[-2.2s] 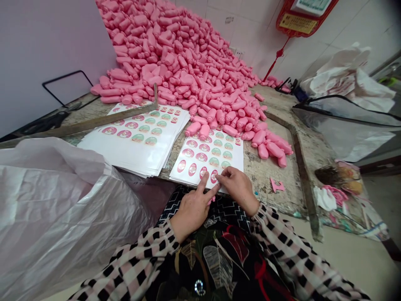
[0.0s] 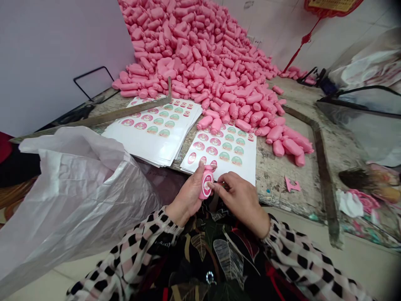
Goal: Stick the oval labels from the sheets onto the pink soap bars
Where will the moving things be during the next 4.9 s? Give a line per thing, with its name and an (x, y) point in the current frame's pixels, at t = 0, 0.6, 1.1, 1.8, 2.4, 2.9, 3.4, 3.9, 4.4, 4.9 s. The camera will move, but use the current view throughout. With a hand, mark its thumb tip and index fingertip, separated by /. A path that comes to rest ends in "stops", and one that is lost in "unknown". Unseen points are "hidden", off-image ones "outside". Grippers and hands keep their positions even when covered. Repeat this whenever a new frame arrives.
pink soap bar: (206, 184) (218, 190) (237, 195) hidden hidden hidden hidden hidden hidden hidden
pink soap bar: (216, 126) (216, 126) (216, 126) (216, 126) (217, 128) (214, 197) (211, 188) stops
pink oval label: (207, 185) (220, 193) (237, 198) hidden hidden hidden hidden hidden hidden hidden
left hand: (201, 162)/(216, 166) (225, 181)/(223, 169) (241, 213)/(236, 182) (234, 200)/(234, 191) (215, 186)/(216, 179) (229, 206)/(229, 192) (210, 191)/(217, 175) (206, 190)/(217, 176) stops
right hand: (213, 185)/(219, 187) (224, 177)/(222, 183) (250, 188)/(247, 187) (259, 184)/(253, 180) (216, 135)/(218, 132) (225, 180)/(221, 179) (224, 162)/(223, 162) (222, 163)/(222, 164) (222, 165)/(222, 168) (221, 166)/(221, 170)

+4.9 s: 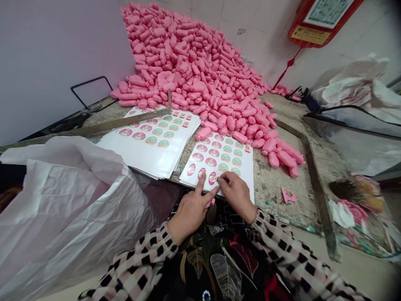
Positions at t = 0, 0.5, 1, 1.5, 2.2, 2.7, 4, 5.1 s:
pink soap bar: (210, 201) (210, 203) (210, 203) (194, 199) (198, 201) (200, 203) (284, 223) hidden
pink oval label: (212, 178) (212, 178) (213, 176) (212, 183) (200, 198) (202, 200) hidden hidden
left hand: (208, 202)/(219, 187) (208, 203)/(219, 187) (207, 203)/(219, 185) (192, 179)/(204, 179) (195, 177)/(208, 183) (214, 213)/(212, 190) (246, 230)/(242, 205) (220, 201)/(220, 192)
right hand: (221, 178)/(221, 182) (219, 175)/(220, 179) (218, 171)/(222, 176) (219, 181)/(223, 184) (206, 195)/(210, 196) (209, 201)/(210, 201) (276, 225)/(274, 218) (261, 161)/(257, 161)

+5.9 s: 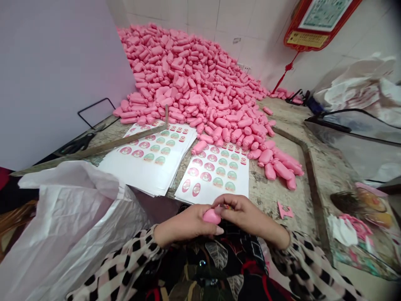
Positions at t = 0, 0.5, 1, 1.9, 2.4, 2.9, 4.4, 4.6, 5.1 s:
pink soap bar: (212, 217) (193, 213) (193, 215) (194, 215) (194, 215) (194, 215) (195, 214) (185, 215) (183, 201)
pink oval label: (196, 190) (196, 190) (196, 190) (196, 190) (196, 190) (196, 190) (199, 183) (201, 184) (183, 203)
left hand: (220, 230)/(221, 221) (191, 216)/(198, 199) (188, 218)/(200, 201) (188, 218)/(200, 201) (188, 218)/(200, 201) (188, 217)/(200, 200) (189, 217)/(200, 199) (188, 216)/(192, 196) (177, 183)/(192, 188)
right hand: (218, 207)/(212, 203) (206, 185)/(207, 185) (204, 184)/(206, 185) (205, 184)/(207, 185) (205, 186)/(206, 187) (205, 185)/(207, 186) (201, 183)/(207, 186) (202, 184)/(209, 188) (188, 201)/(195, 202)

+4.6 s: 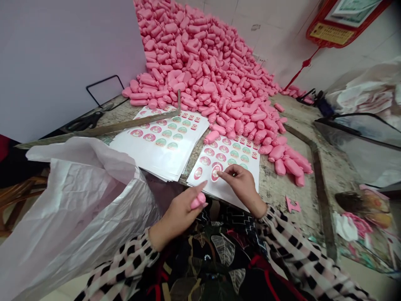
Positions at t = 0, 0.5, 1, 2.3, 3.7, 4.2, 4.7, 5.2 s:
pink soap bar: (198, 201) (199, 188) (200, 188) (278, 215) (214, 216) (230, 216) (291, 273) hidden
pink oval label: (216, 172) (201, 188) (201, 188) hidden hidden hidden hidden hidden
left hand: (204, 201)/(207, 183) (196, 168)/(210, 175) (198, 168)/(211, 174) (222, 215)/(227, 194) (216, 223)/(224, 208) (233, 218)/(228, 212) (244, 220)/(241, 222) (243, 211)/(241, 214)
right hand: (219, 172)/(224, 176) (208, 186)/(213, 188) (207, 186)/(211, 189) (275, 223)/(277, 222) (235, 224)/(230, 213) (234, 231)/(228, 211) (292, 275)/(289, 273) (286, 234)/(275, 224)

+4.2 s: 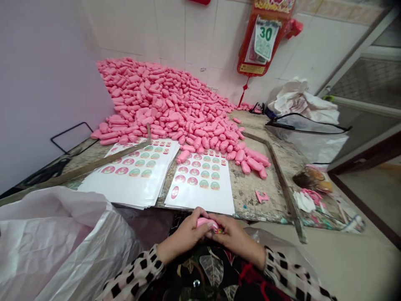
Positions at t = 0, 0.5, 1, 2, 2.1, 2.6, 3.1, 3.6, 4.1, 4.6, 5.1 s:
pink soap bar: (207, 224) (281, 266) hidden hidden hidden hidden hidden hidden hidden hidden hidden
pink soap bar: hidden hidden hidden (202, 189) (187, 209) (174, 217) (181, 218) stops
left hand: (209, 224)/(206, 221) (221, 224)/(223, 228) (218, 216)/(220, 221) (195, 209)/(190, 191) (196, 211)/(195, 197) (179, 215)/(179, 206) (187, 223)/(182, 204) (188, 221)/(183, 202) stops
right hand: (210, 236)/(205, 220) (281, 267)/(281, 268) (259, 226)/(251, 220) (208, 179)/(203, 176) (193, 194)/(187, 192) (185, 185)/(184, 186) (183, 185)/(185, 187) (183, 187)/(185, 188) stops

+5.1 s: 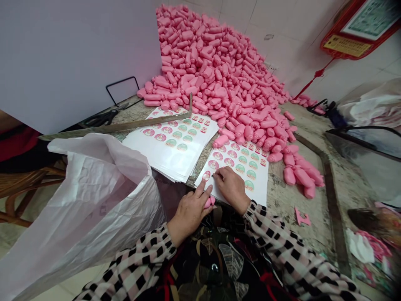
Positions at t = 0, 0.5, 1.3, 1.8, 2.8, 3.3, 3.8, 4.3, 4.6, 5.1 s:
pink soap bar: (209, 201) (209, 201) (209, 202) (210, 203) (209, 202) (201, 188) (210, 189) (213, 191) (212, 193) (237, 209)
pink oval label: (206, 176) (206, 176) (206, 176) (206, 176) (213, 170) (211, 184) (211, 188) (213, 192) (213, 193) (238, 213)
left hand: (213, 207)/(212, 189) (212, 207)/(212, 189) (210, 206)/(212, 187) (211, 207)/(213, 186) (212, 206)/(213, 187) (199, 170)/(212, 175) (207, 169)/(221, 177) (215, 175)/(222, 179) (226, 201)/(220, 185) (249, 232)/(237, 191)
right hand: (217, 175)/(217, 177) (215, 178)/(215, 180) (215, 178)/(215, 181) (212, 176)/(215, 181) (216, 170)/(223, 171) (220, 181)/(225, 183) (219, 186)/(223, 188) (220, 189)/(224, 192) (233, 191)/(233, 191) (244, 204)/(239, 201)

